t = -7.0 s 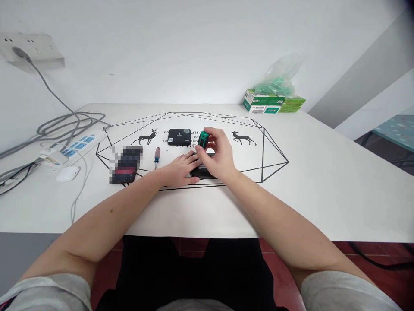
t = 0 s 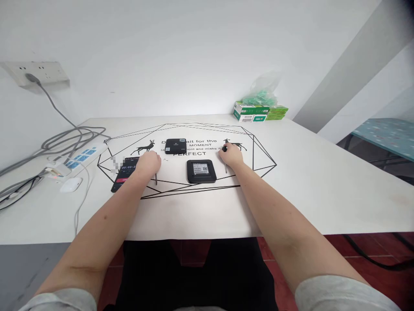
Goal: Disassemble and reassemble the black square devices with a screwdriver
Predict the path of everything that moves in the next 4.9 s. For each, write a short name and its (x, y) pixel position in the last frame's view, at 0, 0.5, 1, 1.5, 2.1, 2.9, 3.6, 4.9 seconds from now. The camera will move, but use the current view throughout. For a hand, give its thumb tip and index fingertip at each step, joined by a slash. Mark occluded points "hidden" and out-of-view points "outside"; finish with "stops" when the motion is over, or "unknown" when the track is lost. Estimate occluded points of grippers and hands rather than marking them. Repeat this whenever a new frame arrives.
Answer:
pink and blue screwdriver: (157, 169) (170, 152) (172, 152) (174, 149) (168, 150) (168, 156) stops
black square device casing: (201, 173) (200, 173) (200, 173) (193, 174) stops
left hand: (164, 152)/(159, 155) (165, 141)/(160, 146) (172, 143)/(164, 147) (177, 147)/(166, 133) (173, 150)/(160, 135) (174, 157)/(158, 144) (175, 154)/(165, 146) (175, 153)/(164, 146)
right hand: (220, 152)/(222, 147) (199, 183)/(193, 161) (198, 185)/(190, 162) (192, 186)/(186, 162) (192, 187)/(185, 163) (199, 188)/(185, 164) stops

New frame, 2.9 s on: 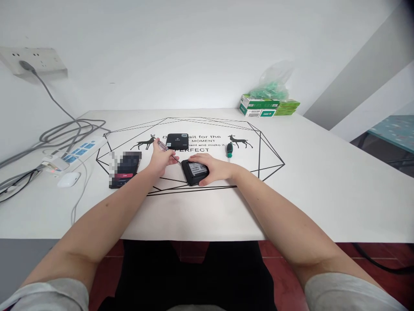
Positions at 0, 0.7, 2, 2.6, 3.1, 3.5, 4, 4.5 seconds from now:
left hand: (175, 153)/(159, 139) (176, 150)/(165, 141) (175, 149)/(165, 141) (179, 152)/(169, 144) (178, 152)/(166, 143) (177, 153)/(164, 144) (172, 150)/(154, 143) (165, 159)/(165, 159)
right hand: (200, 186)/(186, 161) (202, 187)/(187, 162) (201, 187)/(186, 161) (199, 187)/(187, 161) (196, 188)/(188, 160) (196, 187)/(189, 160) (193, 185)/(189, 159) (188, 183)/(181, 159)

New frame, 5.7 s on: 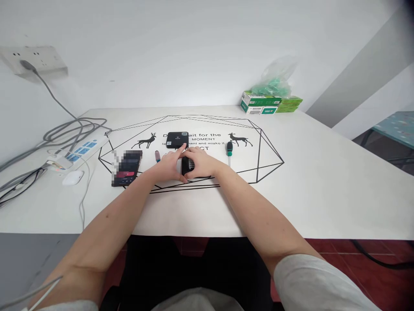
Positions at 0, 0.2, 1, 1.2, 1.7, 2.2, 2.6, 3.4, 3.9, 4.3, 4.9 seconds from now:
black square device casing: (190, 167) (190, 167) (196, 168) (196, 168) (193, 162) (194, 161) (194, 161) (194, 162) (195, 162) (196, 161) (194, 158)
black square device cover: (191, 164) (190, 164) (196, 158) (203, 156) (197, 179) (199, 185) stops
green circuit board: hidden hidden (191, 161) (191, 161) (191, 161) (191, 161) (191, 161) (192, 159) (195, 159) (195, 155) (220, 149)
left hand: (187, 183)/(185, 147) (187, 183)/(186, 147) (189, 181)/(186, 145) (188, 178)/(188, 156) (187, 172)/(184, 161) (186, 172)/(184, 161) (184, 169)/(184, 160) (187, 167)/(186, 148) (187, 167)/(186, 147) (184, 157)/(189, 152) (187, 166)/(185, 161)
right hand: (186, 178)/(178, 159) (186, 178)/(177, 160) (189, 166)/(182, 151) (200, 150)/(191, 142) (205, 184)/(203, 169) (215, 203)/(204, 181) (201, 187)/(198, 173) (187, 160)/(184, 161) (187, 157)/(186, 157) (192, 150)/(192, 152) (225, 140)/(224, 138)

